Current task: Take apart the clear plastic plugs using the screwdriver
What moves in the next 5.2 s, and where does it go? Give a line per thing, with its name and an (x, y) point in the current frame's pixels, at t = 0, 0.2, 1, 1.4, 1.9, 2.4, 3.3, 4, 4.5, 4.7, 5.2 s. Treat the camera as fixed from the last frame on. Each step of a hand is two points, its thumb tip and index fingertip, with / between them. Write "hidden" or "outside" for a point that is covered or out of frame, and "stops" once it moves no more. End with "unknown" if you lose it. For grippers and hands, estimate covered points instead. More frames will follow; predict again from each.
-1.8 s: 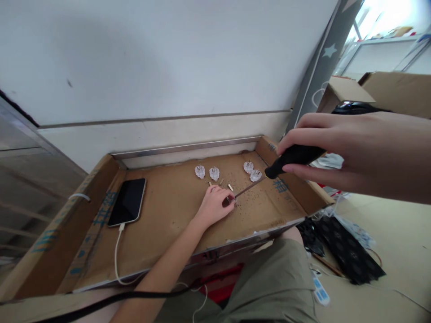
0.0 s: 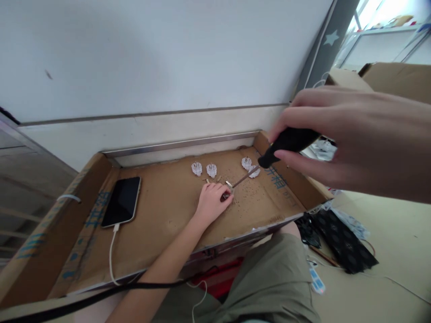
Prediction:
black and yellow screwdriver: (267, 159) (284, 135) (255, 198) (258, 195) stops
left hand: (232, 195)/(229, 196) (230, 191)/(228, 192) (207, 187)/(206, 187) (200, 183)/(200, 181) (204, 190)/(202, 189) (203, 188)/(203, 190) (201, 185)/(202, 184) (199, 180)/(200, 179) (198, 180)/(199, 180) (202, 180)/(203, 179) (225, 193)/(228, 192)
right hand: (290, 150)/(280, 131) (308, 138)/(305, 121) (262, 208)/(264, 199) (261, 204)/(266, 197) stops

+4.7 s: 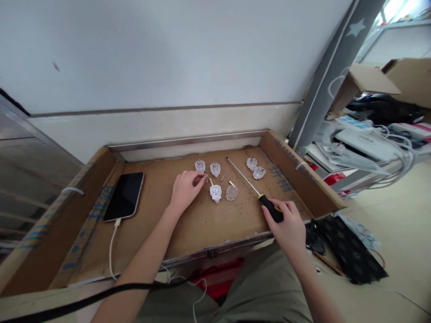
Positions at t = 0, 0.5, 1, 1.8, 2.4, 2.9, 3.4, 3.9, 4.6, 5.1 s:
black and yellow screwdriver: (262, 198) (262, 197) (262, 197) (262, 197) (262, 197) (262, 197) (262, 198) (262, 198) (282, 183) (308, 164)
left hand: (205, 179)/(206, 178) (228, 194)/(231, 193) (231, 197)/(232, 198) (230, 195)/(233, 197) (230, 196)/(234, 196) (232, 198)/(232, 198) stops
right hand: (265, 209)/(270, 200) (266, 207)/(270, 200) (266, 207)/(270, 199) (266, 207)/(270, 199) (266, 207)/(270, 199) (265, 207)/(270, 200) (265, 207)/(270, 200) (265, 207)/(270, 200) (295, 196)/(303, 185) unknown

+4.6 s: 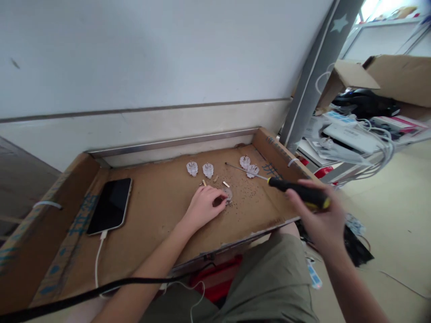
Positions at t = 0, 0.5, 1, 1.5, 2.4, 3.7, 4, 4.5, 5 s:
black and yellow screwdriver: (275, 182) (301, 168) (271, 180) (267, 174) (271, 178) (263, 169) (261, 162) (249, 154) (239, 172)

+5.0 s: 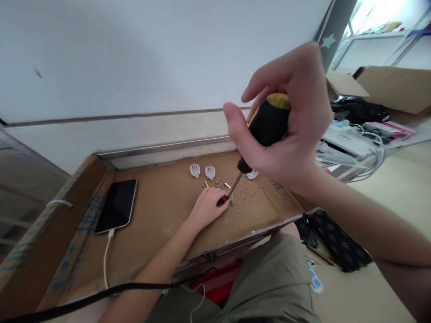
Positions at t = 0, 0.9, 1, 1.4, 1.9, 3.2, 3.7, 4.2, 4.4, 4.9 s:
black and yellow screwdriver: (246, 163) (232, 152) (233, 148) (238, 146) (240, 145) (236, 152) (237, 143) (228, 145) (225, 145) (235, 144)
right hand: (227, 117)/(246, 114) (221, 141)/(238, 113) (220, 131)/(229, 112) (237, 128)/(239, 110) (236, 125)/(242, 103) (223, 136)/(227, 112) (224, 123)/(233, 105) unknown

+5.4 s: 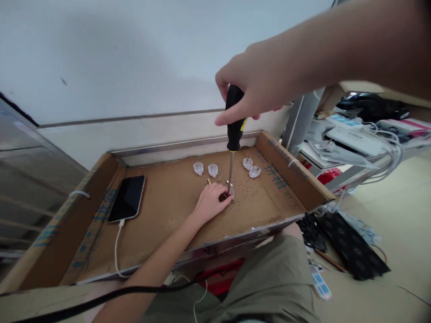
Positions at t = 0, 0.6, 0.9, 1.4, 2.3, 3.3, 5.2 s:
black and yellow screwdriver: (233, 144) (234, 149) (232, 145) (233, 147) (249, 167) (266, 158) (259, 144)
right hand: (226, 124)/(232, 110) (234, 145)/(238, 115) (215, 139)/(239, 109) (231, 139)/(222, 113) (262, 113)/(268, 135) (314, 91)/(299, 125) (260, 123)/(263, 105)

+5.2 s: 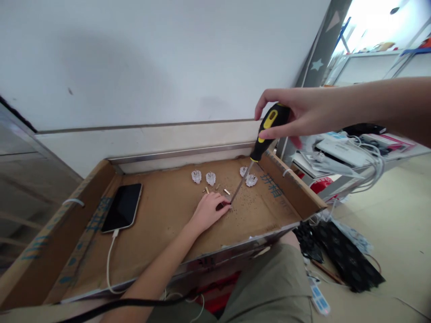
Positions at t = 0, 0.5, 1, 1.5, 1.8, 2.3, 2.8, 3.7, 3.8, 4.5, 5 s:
black and yellow screwdriver: (257, 154) (254, 156) (251, 157) (250, 156) (246, 153) (246, 154) (252, 157) (243, 155) (246, 152) (263, 176) (251, 189)
clear plastic plug piece: (229, 202) (229, 202) (228, 202) (229, 201) (228, 202) (228, 202) (228, 201) (228, 201) (228, 200) (214, 188) (210, 180)
left hand: (230, 206)/(229, 205) (230, 207)/(229, 205) (230, 206)/(228, 205) (229, 206)/(228, 205) (229, 206)/(227, 205) (229, 206)/(228, 205) (229, 206)/(228, 205) (229, 206)/(227, 205) (229, 205)/(227, 205) (212, 189)/(213, 189) (208, 186)/(210, 184)

